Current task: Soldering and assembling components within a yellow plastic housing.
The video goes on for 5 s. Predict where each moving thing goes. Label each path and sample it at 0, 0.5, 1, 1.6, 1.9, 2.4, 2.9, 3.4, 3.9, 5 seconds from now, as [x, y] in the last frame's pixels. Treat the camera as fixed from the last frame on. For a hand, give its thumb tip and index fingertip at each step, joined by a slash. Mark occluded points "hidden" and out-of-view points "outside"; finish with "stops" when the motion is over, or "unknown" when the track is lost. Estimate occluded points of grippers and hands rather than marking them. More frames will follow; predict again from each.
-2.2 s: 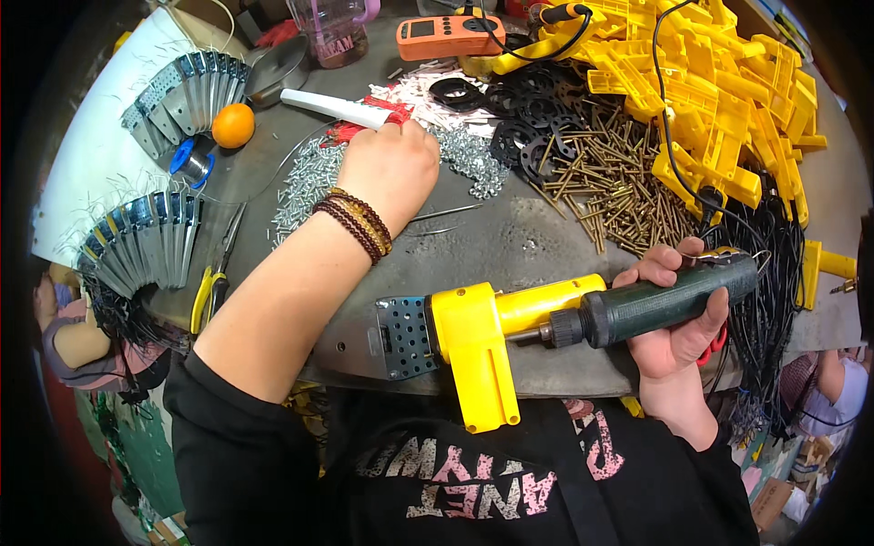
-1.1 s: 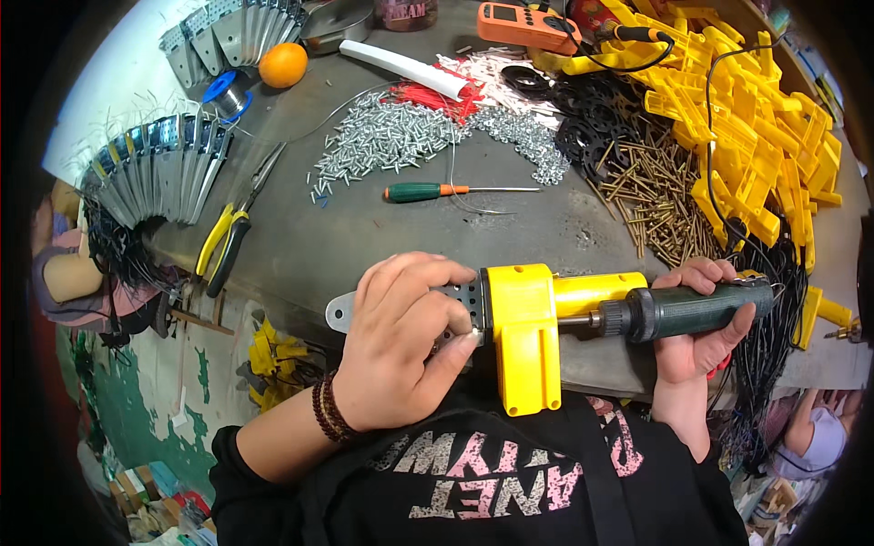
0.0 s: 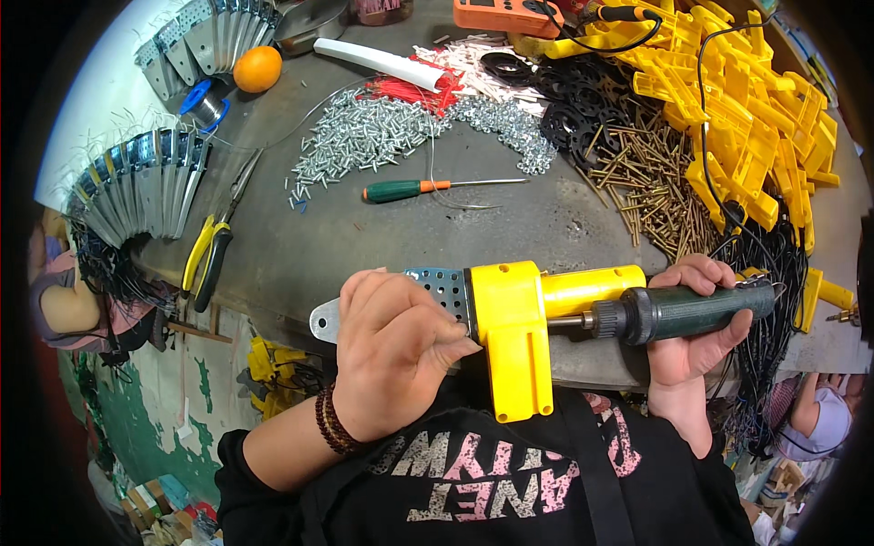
dark green electric screwdriver: [680, 311] [689, 309] [679, 305] [681, 305] [678, 308] [675, 305] [674, 304] [672, 299] [670, 300] [697, 284]
yellow and black needle-nose pliers: [218, 232] [218, 232] [218, 232] [192, 241] [166, 241] [323, 297] [299, 241] [292, 253] [272, 263] [209, 211]
left hand: [464, 350]/[446, 337] [465, 349]/[448, 339] [458, 344]/[441, 339] [164, 288]/[154, 270] [127, 222]/[138, 202] [298, 299]/[316, 93] [367, 122]/[377, 32] [380, 268]/[436, 47] [315, 125]/[343, 32] [484, 142]/[480, 144]
right hand: [753, 327]/[736, 278] [766, 306]/[739, 268] [753, 302]/[728, 265] [759, 310]/[731, 252] [760, 312]/[732, 275] [751, 313]/[728, 248] [749, 309]/[727, 251] [744, 304]/[722, 259] [740, 308]/[722, 264] [775, 290]/[749, 231]

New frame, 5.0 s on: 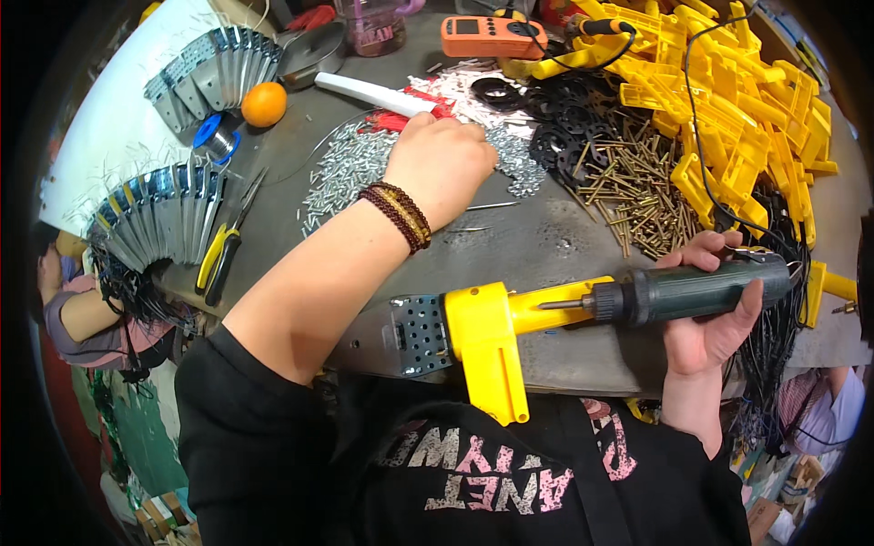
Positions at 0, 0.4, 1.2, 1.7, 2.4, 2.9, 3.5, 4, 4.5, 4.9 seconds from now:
dark green electric screwdriver: [687, 291] [686, 281] [671, 263] [673, 269] [669, 267] [661, 269] [647, 256] [655, 263] [653, 266] [659, 270]
yellow housing with metal heating plate attached: [481, 332] [481, 332] [497, 333] [495, 334] [497, 330] [504, 341] [503, 339] [495, 329] stops
left hand: [480, 166]/[476, 169] [492, 165]/[487, 165] [428, 306]/[429, 298] [429, 307]/[429, 296] [438, 299]/[436, 269] [458, 356]/[468, 296] [455, 362]/[471, 300] [445, 263]/[451, 251] [427, 295]/[424, 286] [428, 313]/[421, 299]
right hand: [765, 292]/[738, 235] [766, 283]/[737, 225] [751, 249]/[721, 204] [750, 263]/[727, 223] [740, 266]/[721, 214] [728, 264]/[718, 230] [720, 251]/[700, 203] [725, 260]/[696, 206] [725, 263]/[699, 206] [732, 265]/[709, 213]

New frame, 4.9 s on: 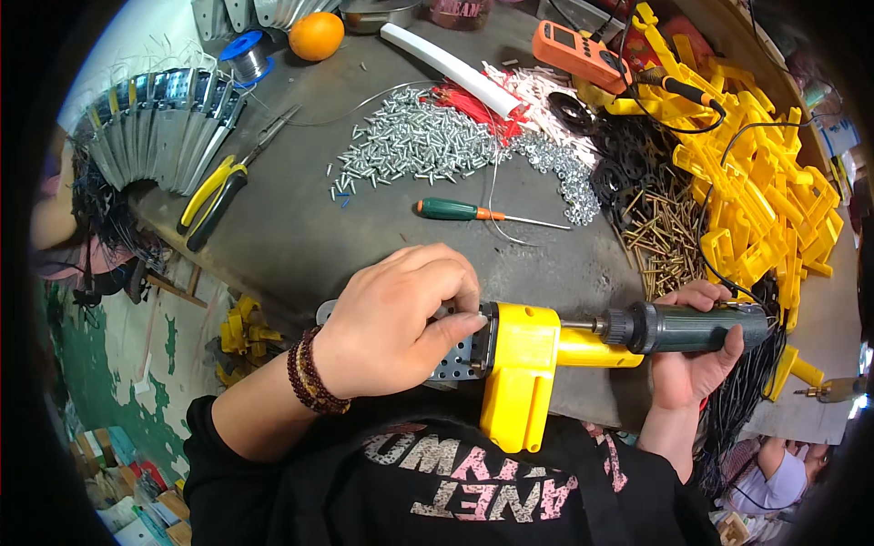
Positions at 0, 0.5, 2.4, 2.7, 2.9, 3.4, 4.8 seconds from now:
dark green electric screwdriver: [686, 329] [686, 329] [793, 298] stops
yellow housing with metal heating plate attached: [523, 355] [526, 354] [541, 385] [528, 357] [388, 157] [425, 141] hidden
black power cord: hidden hidden hidden [745, 282] [703, 72] [596, 35] hidden
left hand: [462, 322]/[461, 307] [465, 326]/[460, 313] [436, 382]/[465, 394] [424, 378]/[422, 314] [323, 241]/[334, 185] [382, 278]/[356, 182] [206, 397]/[192, 382]
right hand: [741, 339]/[730, 289] [738, 340]/[730, 290] [735, 312]/[733, 293] [721, 279]/[729, 263] [643, 131]/[649, 116] [608, 46]/[614, 47] outside

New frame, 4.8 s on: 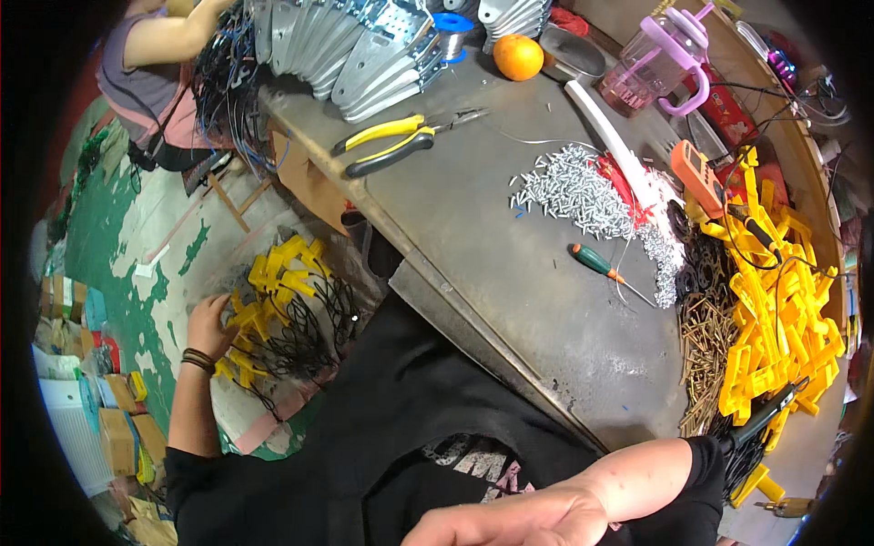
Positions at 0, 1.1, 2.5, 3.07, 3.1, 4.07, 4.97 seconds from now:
perforated metal heating plate with white wires: hidden [611, 375] [570, 344] [595, 364] [596, 367] [620, 372] [620, 372]
black plastic ring spacer: hidden hidden [699, 367] [624, 419] [624, 422] [612, 380] [612, 380]
left hand: [232, 315]/[224, 294] [575, 409]/[618, 352] [634, 384]/[630, 375] [589, 411]/[624, 361] [589, 411]/[625, 361] outside [556, 396]/[579, 403]
right hand: [557, 533]/outside [734, 527]/outside [681, 385]/[684, 376] [603, 399]/[622, 398] [604, 402]/[623, 405] [767, 244]/[771, 232] [746, 227]/[741, 210]

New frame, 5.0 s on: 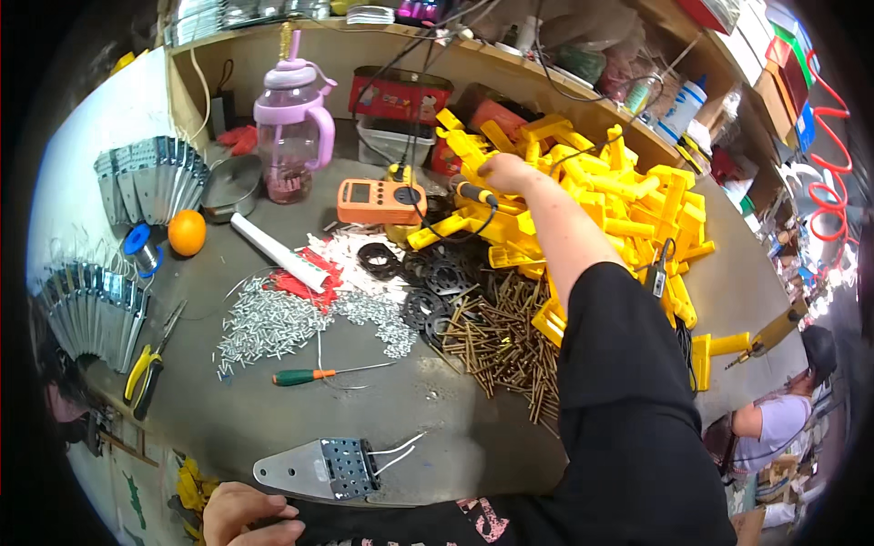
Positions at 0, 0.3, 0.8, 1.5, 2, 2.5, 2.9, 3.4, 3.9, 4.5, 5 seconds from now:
dark green electric screwdriver: [655, 280] [655, 280] [655, 280] [655, 280] [655, 280] [655, 280] [655, 280] [655, 280] [655, 280] [655, 280] [639, 327]
perforated metal heating plate with white wires: [321, 468] [321, 468] [321, 468] [321, 468] [321, 468] [321, 468] [321, 468] [321, 468] [321, 468] [325, 478] [302, 474]
yellow plastic housing: hidden [549, 106] [310, 400] [284, 460] [312, 463] [314, 476] [291, 476] [294, 484] [369, 444] [408, 446] [411, 450]
long brass screws: hidden hidden hidden [475, 353] [419, 480] [385, 518] [331, 500] [340, 488] [348, 476] hidden hidden
left hand: [279, 519]/[284, 521] [288, 511]/[292, 506] [315, 438]/[277, 399] [265, 493]/[258, 434] [318, 486]/[316, 443] [321, 496]/[319, 448] [321, 511]/[317, 456] [346, 519]/[334, 477] [351, 532]/[320, 424] [389, 497]/[371, 424] [426, 491]/[410, 447]
right hand: [487, 181]/[474, 171] [545, 127]/[558, 113] [498, 387]/[500, 355] [483, 357]/[481, 342] [446, 469]/[425, 466] [424, 515]/[389, 508] [399, 519]/[334, 502] [400, 526]/[339, 507] [457, 473]/[407, 454] [468, 467]/[442, 442] [624, 337]/[645, 317]

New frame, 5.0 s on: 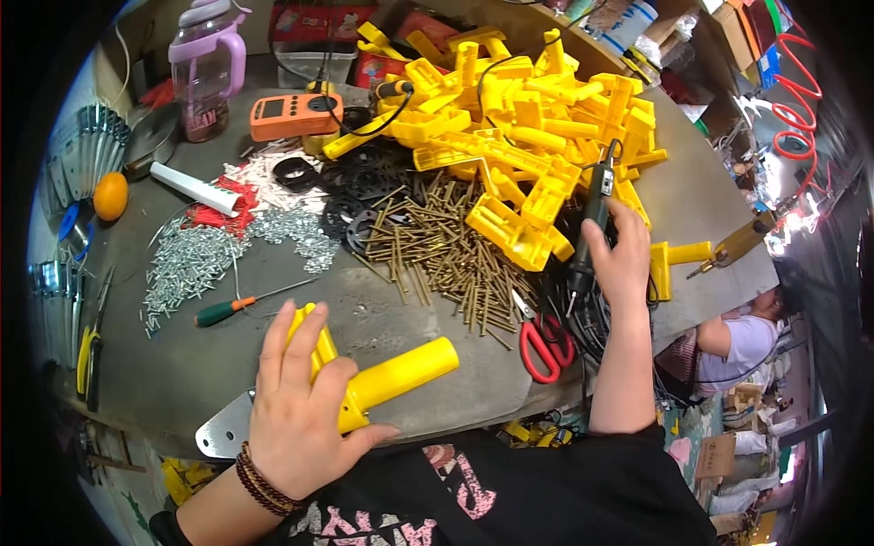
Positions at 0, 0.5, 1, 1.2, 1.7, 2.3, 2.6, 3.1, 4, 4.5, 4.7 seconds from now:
dark green electric screwdriver: [591, 225] [658, 243] [518, 344] [500, 350] [496, 355] [489, 349] [478, 353] [473, 360] [478, 369] [487, 368] [488, 371]
perforated metal heating plate with white wires: [239, 426] [233, 429] [235, 428] [233, 428] [217, 431] [217, 431] [217, 431] [244, 430] stops
yellow plastic housing: [348, 379] [342, 382] [349, 378] [348, 379] [328, 376] stops
left hand: [375, 428]/[345, 375] [366, 420]/[343, 369] [375, 413]/[354, 363] [373, 413]/[352, 362] [332, 362]/[315, 324] [286, 257]/[288, 251] [268, 398]/[265, 391] [303, 441]/[291, 434] [305, 437]/[293, 425] stops
right hand: [576, 240]/[597, 219] [672, 227]/[654, 191] [575, 330]/[560, 282] [567, 338]/[550, 290] [568, 345]/[529, 303] [563, 343]/[522, 291] [562, 341]/[531, 294] [566, 337]/[539, 298] stops

